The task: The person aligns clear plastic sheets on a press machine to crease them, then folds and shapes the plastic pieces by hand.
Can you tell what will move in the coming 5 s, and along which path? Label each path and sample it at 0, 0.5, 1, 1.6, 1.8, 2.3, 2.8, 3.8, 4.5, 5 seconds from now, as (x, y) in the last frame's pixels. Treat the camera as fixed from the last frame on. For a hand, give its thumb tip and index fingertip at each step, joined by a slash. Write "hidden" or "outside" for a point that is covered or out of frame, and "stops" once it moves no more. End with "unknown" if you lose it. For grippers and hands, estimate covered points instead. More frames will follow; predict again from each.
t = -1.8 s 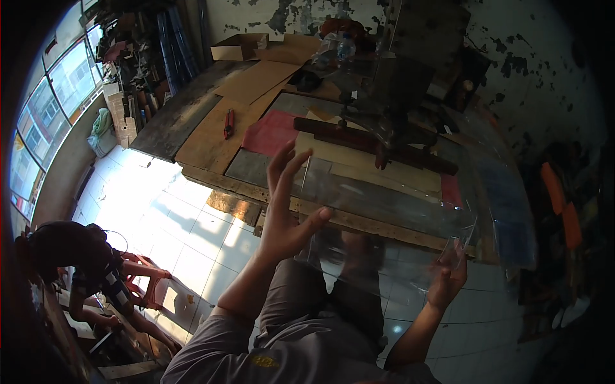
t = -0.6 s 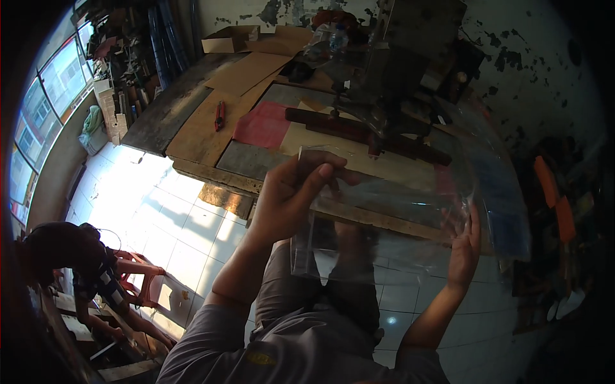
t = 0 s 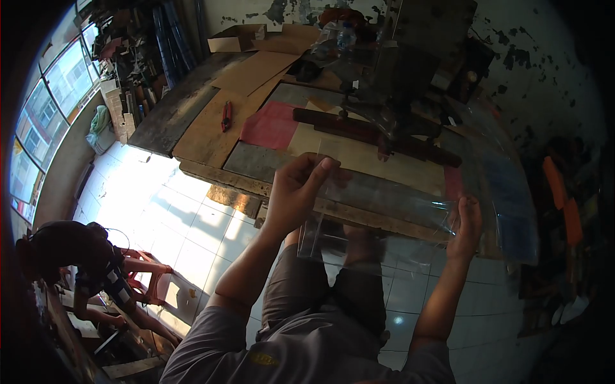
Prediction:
clear folded plastic box sleeve: (381, 213) (387, 213) (388, 211) (377, 212) (368, 215) (373, 204) (375, 205) (376, 200) (376, 193) (379, 195)
left hand: (328, 160)/(336, 162) (336, 164)/(342, 154) (337, 164)/(345, 169) (325, 159)/(325, 158) (326, 157)/(322, 152) (334, 142)/(333, 140) (333, 145)/(333, 141) (333, 143)/(335, 138) (312, 161)/(313, 153) (292, 206)/(275, 192)
right hand: (464, 198)/(459, 198) (469, 200)/(464, 198) (478, 202)/(472, 204) (447, 191)/(446, 191) (432, 182)/(434, 180) (428, 167)/(428, 163) (431, 168)/(427, 162) (430, 168)/(428, 163) (446, 192)/(444, 185) (428, 245)/(453, 238)

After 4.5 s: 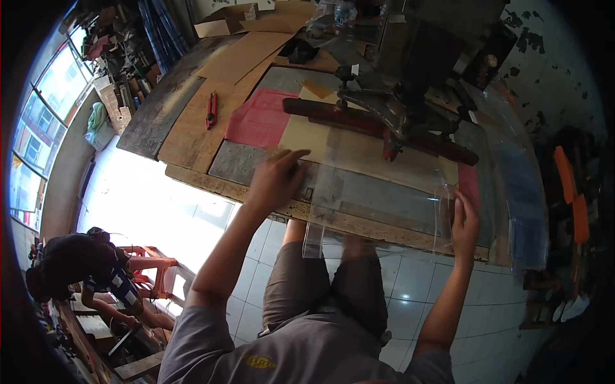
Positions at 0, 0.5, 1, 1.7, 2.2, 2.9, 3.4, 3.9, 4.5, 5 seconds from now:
clear folded plastic box sleeve: (381, 198) (384, 199) (384, 199) (384, 199) (384, 199) (384, 199) (382, 198) (401, 248) (394, 264) (383, 262)
left hand: (304, 165)/(306, 155) (286, 210)/(265, 199) (281, 214)/(265, 200) (282, 213)/(266, 200) (282, 213)/(265, 200) (282, 213)/(265, 200) (278, 217)/(267, 202) (327, 227)/(315, 190) (323, 244)/(337, 230) (317, 237)/(321, 222)
right hand: (461, 199)/(458, 190) (436, 254)/(463, 249) (433, 252)/(464, 249) (431, 251)/(464, 250) unknown

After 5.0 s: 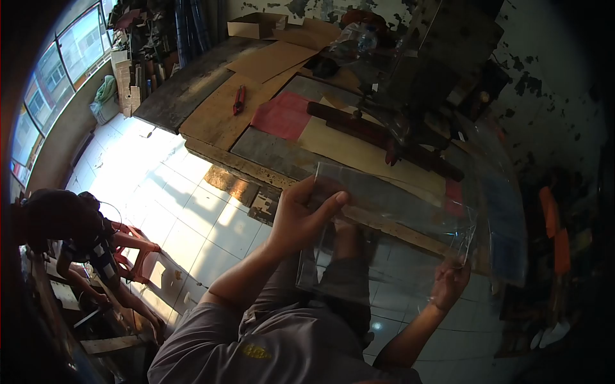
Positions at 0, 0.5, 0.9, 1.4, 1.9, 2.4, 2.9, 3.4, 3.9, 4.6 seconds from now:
clear folded plastic box sleeve: (384, 236) (96, 240) (49, 306) hidden hidden hidden hidden hidden hidden hidden
left hand: (342, 194)/(344, 187) (83, 268)/(82, 259) (60, 324)/(64, 334) (274, 207)/(269, 189) (305, 203)/(301, 182) stops
right hand: (450, 275)/(460, 251) (407, 223)/(417, 209) (404, 228)/(410, 215) (420, 224)/(424, 212) (461, 147)/(465, 141) (460, 141)/(467, 130) (458, 138)/(467, 125) (459, 135)/(464, 126) (458, 134)/(469, 126) (460, 135)/(472, 134)

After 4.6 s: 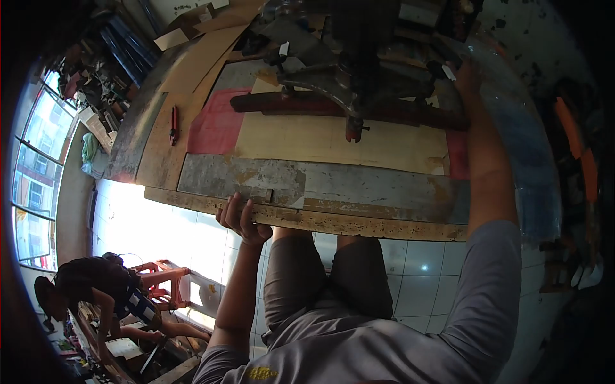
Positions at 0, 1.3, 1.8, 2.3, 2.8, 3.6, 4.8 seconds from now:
clear plastic sheet: hidden hidden hidden hidden (523, 171) (525, 175) (513, 350)
left hand: (259, 225)/(247, 200) (260, 225)/(247, 201) (260, 226)/(246, 200) (261, 226)/(247, 201) (261, 225)/(250, 200) (260, 223)/(251, 202) (429, 383)/(462, 376)
right hand: (449, 61)/(465, 57) (451, 64)/(467, 51) (451, 64)/(467, 51) (451, 65)/(466, 56) (498, 113)/(514, 110) (533, 217)/(539, 210) unknown

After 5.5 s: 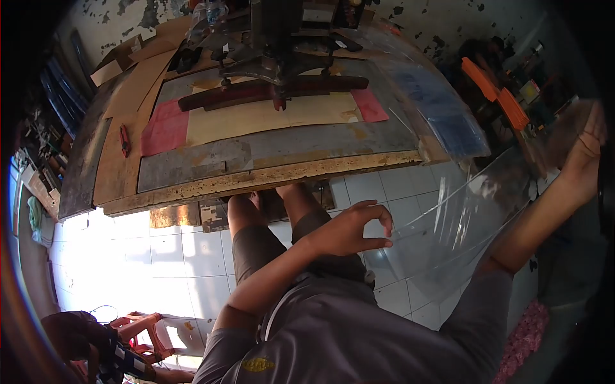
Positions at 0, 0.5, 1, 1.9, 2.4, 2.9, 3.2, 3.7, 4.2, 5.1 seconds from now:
clear plastic sheet: (476, 216) (479, 151) (458, 151) (398, 203) (352, 223) (338, 223) (356, 231) (350, 240) (338, 213) (333, 213)
left hand: (388, 247)/(393, 228) (416, 227)/(414, 198) (426, 204)/(422, 202) (264, 184)/(285, 212) (281, 195)/(307, 211) (296, 211)/(303, 200) (325, 220)/(329, 205) (330, 232)/(332, 213) (274, 214)/(267, 188) (252, 192)/(249, 178)

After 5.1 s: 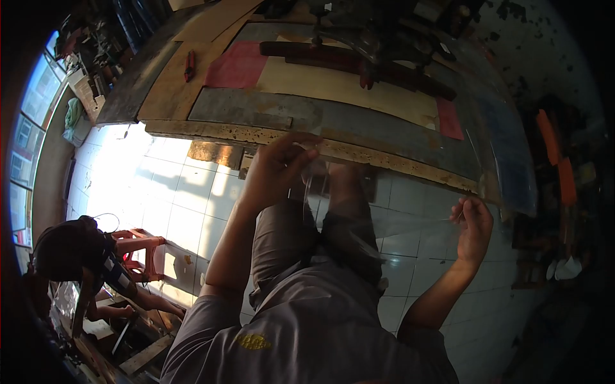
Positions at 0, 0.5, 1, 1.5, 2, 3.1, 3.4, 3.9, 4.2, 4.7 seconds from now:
clear plastic sheet: (382, 211) (426, 192) (439, 222) (421, 239) (401, 228) (414, 225) (408, 220) (384, 178) (376, 170) (376, 171)
left hand: (313, 160)/(315, 144) (379, 297)/(373, 277) (397, 261)/(403, 200) (389, 243)/(402, 236) (397, 253)/(409, 237) (351, 206)/(352, 178) (342, 184)/(337, 174) (324, 119)/(323, 103) (319, 117)/(317, 104) (318, 124)/(318, 100)
right hand: (470, 200)/(461, 200) (538, 241)/(537, 228) (544, 266)/(545, 245) (408, 298)/(447, 226) (392, 262)/(408, 218) (479, 216)/(477, 213) (485, 202)/(481, 200) (453, 150)/(452, 141) (441, 143)/(439, 135) (443, 144)/(442, 138)

